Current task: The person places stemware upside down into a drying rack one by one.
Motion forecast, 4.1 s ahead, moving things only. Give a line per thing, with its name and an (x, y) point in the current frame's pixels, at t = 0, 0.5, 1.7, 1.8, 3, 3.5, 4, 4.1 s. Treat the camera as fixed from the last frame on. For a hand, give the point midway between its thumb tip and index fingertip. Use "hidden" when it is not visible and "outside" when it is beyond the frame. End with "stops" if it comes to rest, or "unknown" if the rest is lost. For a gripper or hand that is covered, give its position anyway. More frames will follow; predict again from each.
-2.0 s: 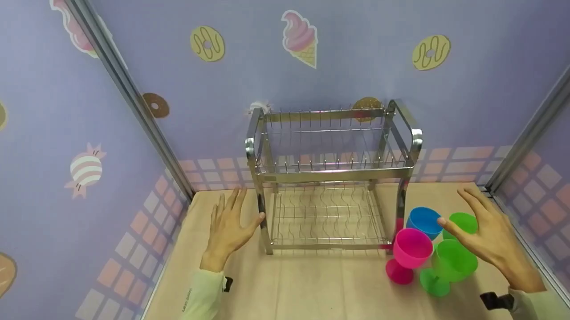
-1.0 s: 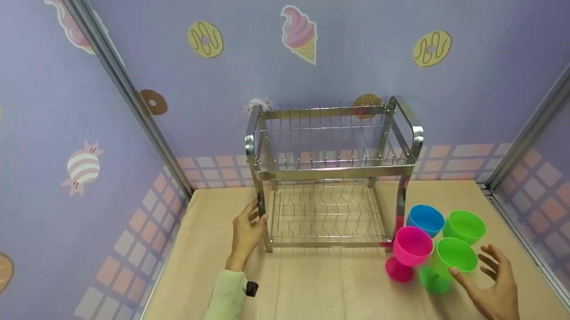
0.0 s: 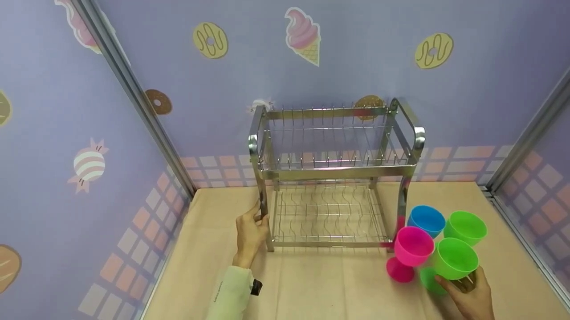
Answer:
green plastic goblet: (452, 263) (454, 260) (430, 231) (426, 230) (379, 231) (369, 233) (364, 235) (363, 235)
left hand: (262, 204) (263, 205) (264, 208) (265, 209) (320, 224) (334, 227) (338, 229) (339, 229)
right hand: (444, 261) (446, 259) (432, 232) (428, 231) (375, 229) (365, 232) (358, 233) (358, 233)

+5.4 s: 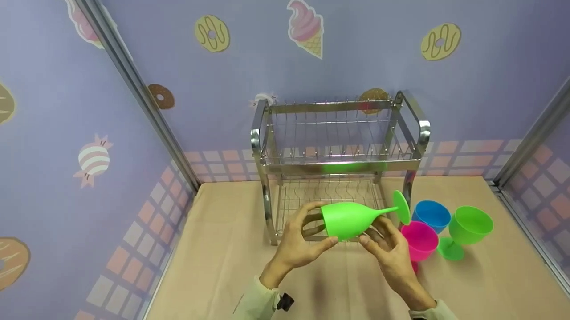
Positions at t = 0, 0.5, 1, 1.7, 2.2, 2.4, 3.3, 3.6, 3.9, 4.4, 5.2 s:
green plastic goblet: (358, 219) (361, 219) (364, 207) (382, 153) (392, 107) (393, 96) (387, 101) (386, 107) (387, 110) stops
left hand: (329, 217) (333, 217) (308, 204) (263, 193) stops
right hand: (361, 221) (359, 215) (364, 201) (378, 147) (385, 103) (386, 90) (381, 93) (379, 102) (380, 106) (380, 109) (385, 104)

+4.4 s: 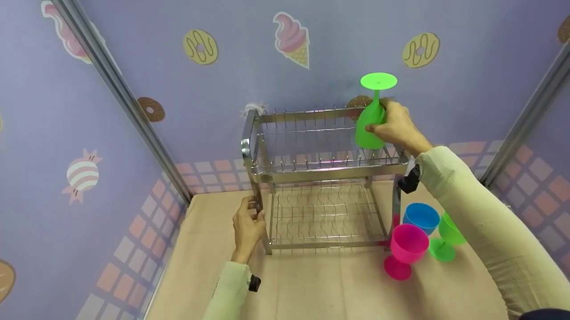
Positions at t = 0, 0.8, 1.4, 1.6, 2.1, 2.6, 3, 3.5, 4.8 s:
right hand: (366, 115) (371, 111) (383, 119) (388, 131) (409, 181) (419, 220) (422, 237) (407, 247) (406, 245)

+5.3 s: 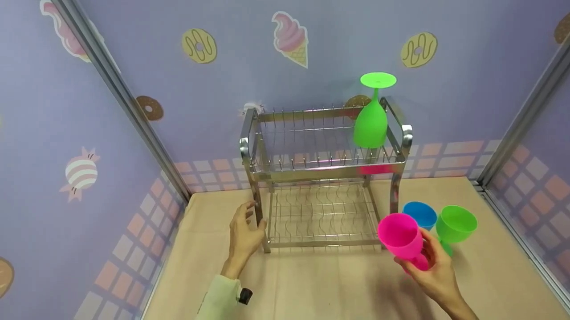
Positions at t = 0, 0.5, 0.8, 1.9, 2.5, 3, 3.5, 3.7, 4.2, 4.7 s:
pink plastic goblet: (403, 241) (392, 232) (386, 230) (353, 238) (350, 235) (350, 230) (355, 233) (356, 230) (360, 201) (362, 154)
left hand: (258, 208) (288, 220) (301, 226) (335, 233) (329, 231) (329, 232) (334, 234) (333, 230) (289, 206) (253, 198)
right hand: (401, 239) (388, 230) (381, 228) (346, 236) (353, 241) (356, 234) (355, 226) (356, 223) (360, 194) (358, 150)

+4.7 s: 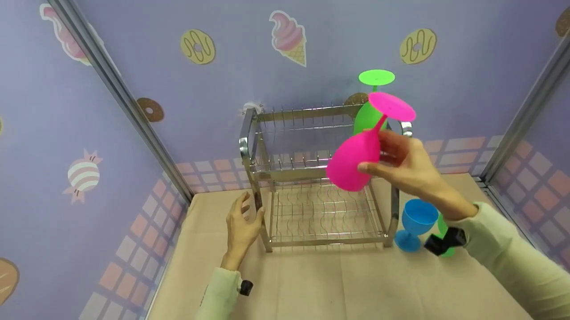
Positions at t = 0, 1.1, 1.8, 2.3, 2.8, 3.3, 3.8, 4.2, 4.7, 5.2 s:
pink plastic goblet: (361, 152) (339, 104) (335, 111) (335, 118) stops
left hand: (253, 198) (263, 208) stops
right hand: (356, 148) (332, 98) (330, 106) (329, 111) (330, 113) (332, 110) (354, 109) (391, 119) (446, 155) (473, 197)

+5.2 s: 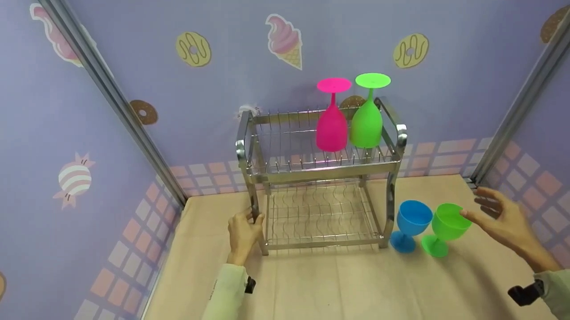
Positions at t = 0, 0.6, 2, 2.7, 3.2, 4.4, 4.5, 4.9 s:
green plastic goblet: (446, 228) (446, 228) (456, 220) (460, 202) (427, 203) (366, 226) (362, 228) (359, 230)
left hand: (261, 210) (260, 211) (259, 211) (252, 207) (263, 212) (326, 225) (329, 226) (334, 228)
right hand: (466, 197) (456, 221) (445, 220) (454, 206) (428, 207) (364, 225) (361, 227) (356, 230)

